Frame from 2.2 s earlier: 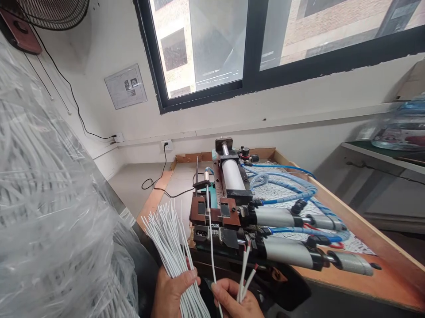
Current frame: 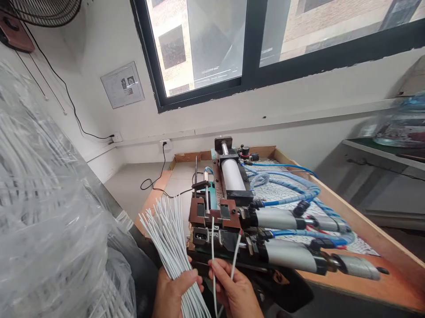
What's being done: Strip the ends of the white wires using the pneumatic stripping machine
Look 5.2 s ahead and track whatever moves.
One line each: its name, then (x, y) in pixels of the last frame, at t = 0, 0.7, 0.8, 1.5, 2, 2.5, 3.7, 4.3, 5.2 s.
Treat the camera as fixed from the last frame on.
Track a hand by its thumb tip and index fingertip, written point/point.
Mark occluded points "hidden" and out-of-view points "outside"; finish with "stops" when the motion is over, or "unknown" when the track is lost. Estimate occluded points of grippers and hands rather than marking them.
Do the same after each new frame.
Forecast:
small bunch of stripped white wires: (234, 267) (228, 268) (235, 271) (231, 269) (237, 270) (221, 268) (236, 269) (237, 279) (233, 259)
right hand: (210, 260)/(210, 268) (206, 262)/(203, 268) (209, 268)/(207, 272) (210, 265)/(205, 267) (210, 262)/(208, 268) (201, 265)/(199, 271) (211, 263)/(212, 279) (212, 270)/(210, 278) (210, 247)/(209, 252)

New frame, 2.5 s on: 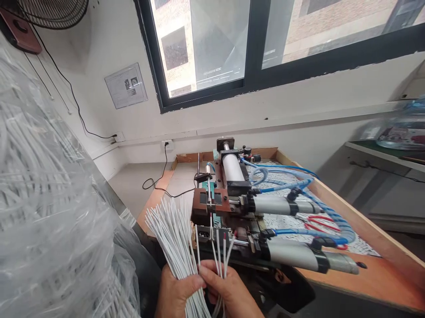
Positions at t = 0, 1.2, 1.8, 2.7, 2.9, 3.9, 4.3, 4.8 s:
small bunch of stripped white wires: (223, 265) (238, 267) (239, 276) (235, 257) (231, 254) (241, 269) (232, 259) (237, 271)
left hand: (204, 276)/(201, 270) (197, 263)/(192, 259) (196, 266)/(193, 263) (195, 264)/(192, 261) (197, 267)/(194, 261) (197, 266)/(192, 262) (199, 270)/(194, 266) (198, 268)/(195, 265)
right hand: (203, 262)/(201, 268) (213, 260)/(214, 276) (215, 267)/(212, 275) (212, 245)/(211, 250) (209, 243)/(209, 251) (213, 258)/(213, 268) (211, 249)/(210, 257) (212, 261)/(209, 265)

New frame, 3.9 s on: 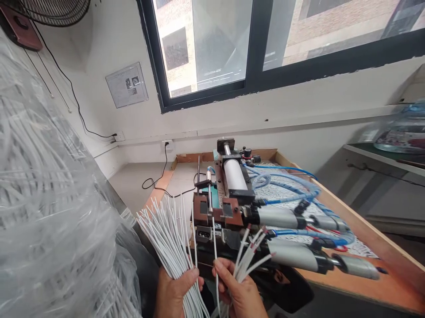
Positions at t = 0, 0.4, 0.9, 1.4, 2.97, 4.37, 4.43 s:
large bundle of white wires: (175, 254) (176, 255) (177, 258) (182, 259) (183, 263) (175, 259) (175, 259)
small bunch of stripped white wires: (242, 269) (233, 259) (238, 271) (231, 266) (234, 273) (244, 276) (241, 274)
left hand: (199, 265)/(193, 262) (200, 270)/(195, 266) (199, 268)/(196, 264) (206, 279)/(201, 270) (208, 284)/(200, 275) (196, 265)/(192, 266) (197, 267)/(192, 266)
right hand: (214, 258)/(214, 268) (212, 249)/(211, 257) (213, 261)/(209, 265) (209, 259)/(206, 267) (211, 275)/(206, 279) (219, 272)/(218, 282) (217, 269)/(214, 274)

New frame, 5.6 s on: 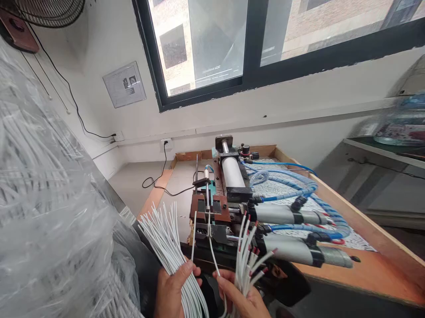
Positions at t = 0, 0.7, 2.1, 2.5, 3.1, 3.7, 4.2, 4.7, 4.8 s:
large bundle of white wires: (171, 259) (177, 259) (171, 256) (173, 257) (170, 252) (181, 254) (175, 256) (176, 260) (176, 260)
small bunch of stripped white wires: (244, 274) (235, 258) (233, 269) hidden hidden hidden hidden hidden hidden
small bunch of stripped white wires: hidden hidden hidden hidden (213, 255) (220, 259) (226, 261) (237, 275) (237, 275)
left hand: (191, 260)/(188, 261) (195, 263)/(192, 261) (193, 264)/(187, 261) (193, 259)/(191, 255) (188, 245)/(188, 249) (201, 262)/(201, 261) (196, 262)/(190, 260) (200, 270)/(195, 268) (199, 269)/(195, 266)
right hand: (218, 270)/(215, 276) (212, 249)/(209, 253) (211, 270)/(209, 274) (209, 279)/(204, 287) (211, 252)/(206, 261) (204, 249)/(203, 257) (211, 251)/(208, 259) (210, 265)/(205, 273) (211, 265)/(206, 273)

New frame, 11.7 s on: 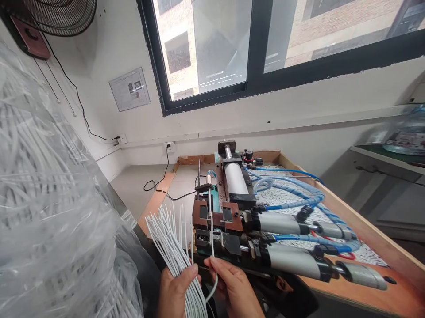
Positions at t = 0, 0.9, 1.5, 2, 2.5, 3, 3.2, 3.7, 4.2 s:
large bundle of white wires: (177, 261) (178, 256) (177, 259) (180, 264) (178, 266) (178, 266) (180, 264) (184, 267) (180, 263)
small bunch of stripped white wires: (213, 261) (229, 266) (236, 270) (235, 278) (240, 287) (235, 287) (237, 282) (229, 276) (231, 264)
left hand: (195, 264)/(194, 266) (199, 263)/(198, 266) (197, 262)/(193, 262) (202, 280)/(199, 278) (200, 278)/(194, 275) (195, 273)/(196, 273) (194, 272)/(194, 269) (203, 283)/(204, 281) (200, 277)/(197, 274)
right hand: (211, 255)/(204, 264) (210, 252)/(206, 257) (214, 260)/(212, 269) (207, 270)/(204, 279) (212, 279)/(208, 289) (210, 273)/(207, 284) (214, 271)/(210, 281) (205, 267)/(203, 274) (211, 256)/(207, 264)

